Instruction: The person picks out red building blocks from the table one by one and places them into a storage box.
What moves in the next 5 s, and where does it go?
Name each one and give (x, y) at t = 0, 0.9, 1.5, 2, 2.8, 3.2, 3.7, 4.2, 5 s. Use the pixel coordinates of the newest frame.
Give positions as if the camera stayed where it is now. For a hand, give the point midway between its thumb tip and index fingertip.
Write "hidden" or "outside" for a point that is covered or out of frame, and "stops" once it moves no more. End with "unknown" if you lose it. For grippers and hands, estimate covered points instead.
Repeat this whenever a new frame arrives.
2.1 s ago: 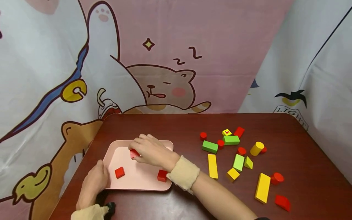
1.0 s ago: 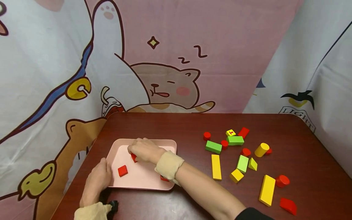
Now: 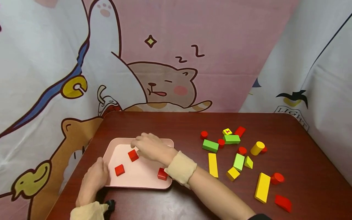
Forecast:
right hand: (136, 150) (155, 147) (171, 155) (190, 159) (226, 172) (243, 182) (270, 192) (284, 203) (284, 207)

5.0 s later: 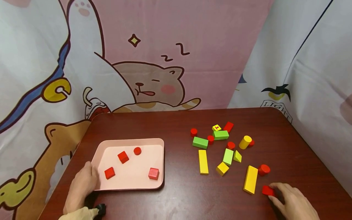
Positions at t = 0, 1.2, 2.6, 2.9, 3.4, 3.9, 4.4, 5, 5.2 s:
red house-shaped block: (269, 191) (265, 190) (218, 174) (208, 169) (193, 160) (175, 155) (162, 153) (153, 153) (152, 152)
right hand: (271, 196) (267, 194) (221, 177) (211, 171) (196, 161) (177, 157) (164, 154) (155, 153) (153, 152)

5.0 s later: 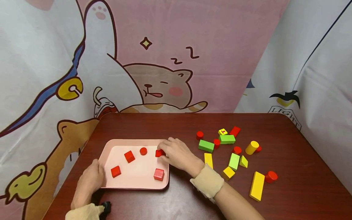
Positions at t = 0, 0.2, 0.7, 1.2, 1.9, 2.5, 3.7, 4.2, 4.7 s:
right hand: (161, 154) (159, 153) (158, 154) (159, 155) (159, 154) (169, 154) (205, 171) (224, 175) (245, 179)

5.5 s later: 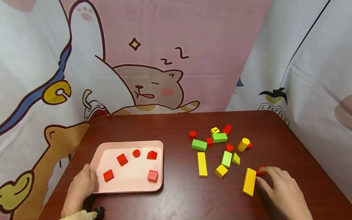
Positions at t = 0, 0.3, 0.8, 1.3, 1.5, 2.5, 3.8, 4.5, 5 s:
red cylinder block: (261, 172) (262, 171) (262, 171) (263, 171) (264, 170) (245, 166) (191, 159) (169, 159) (156, 158)
right hand: (261, 178) (265, 174) (264, 173) (265, 173) (268, 173) (247, 168) (192, 160) (170, 160) (158, 159)

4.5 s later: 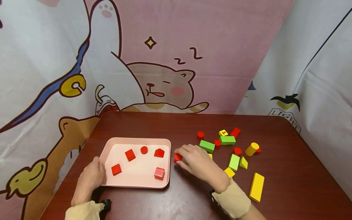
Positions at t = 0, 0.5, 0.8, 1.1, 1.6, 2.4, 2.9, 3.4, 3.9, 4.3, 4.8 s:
red cylinder block: (178, 158) (165, 155) (159, 154) (154, 153) (142, 155) (142, 159) stops
right hand: (178, 159) (166, 157) (159, 156) (154, 154) (143, 156) (143, 159) (146, 156) (161, 159) (183, 165) (193, 170) (216, 166)

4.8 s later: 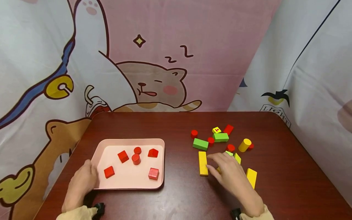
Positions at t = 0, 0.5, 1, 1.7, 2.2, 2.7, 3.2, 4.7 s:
red cylinder block: (230, 148) (230, 148) (230, 148) (229, 147) (231, 146) (227, 144) (212, 144) (149, 155)
right hand: (209, 164) (224, 155) (231, 147) (230, 149) (232, 147) (229, 144) (212, 145) (149, 155)

